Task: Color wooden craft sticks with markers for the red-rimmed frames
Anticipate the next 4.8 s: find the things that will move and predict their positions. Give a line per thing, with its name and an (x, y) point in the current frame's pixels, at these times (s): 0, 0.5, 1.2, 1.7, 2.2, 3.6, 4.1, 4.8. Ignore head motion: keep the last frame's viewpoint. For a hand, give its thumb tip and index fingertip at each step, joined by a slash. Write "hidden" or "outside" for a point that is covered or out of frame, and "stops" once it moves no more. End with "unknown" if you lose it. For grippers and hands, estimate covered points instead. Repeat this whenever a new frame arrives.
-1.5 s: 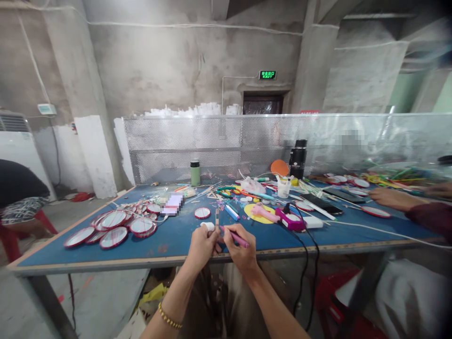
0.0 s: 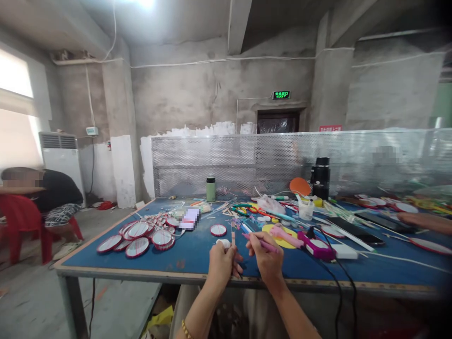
pink marker: (263, 244) (256, 248) (253, 254) stops
left hand: (240, 243)/(237, 251) (240, 245)/(237, 255) (238, 244)/(236, 258) stops
right hand: (250, 235)/(249, 242) (245, 239)/(243, 244) (242, 246)/(238, 250) stops

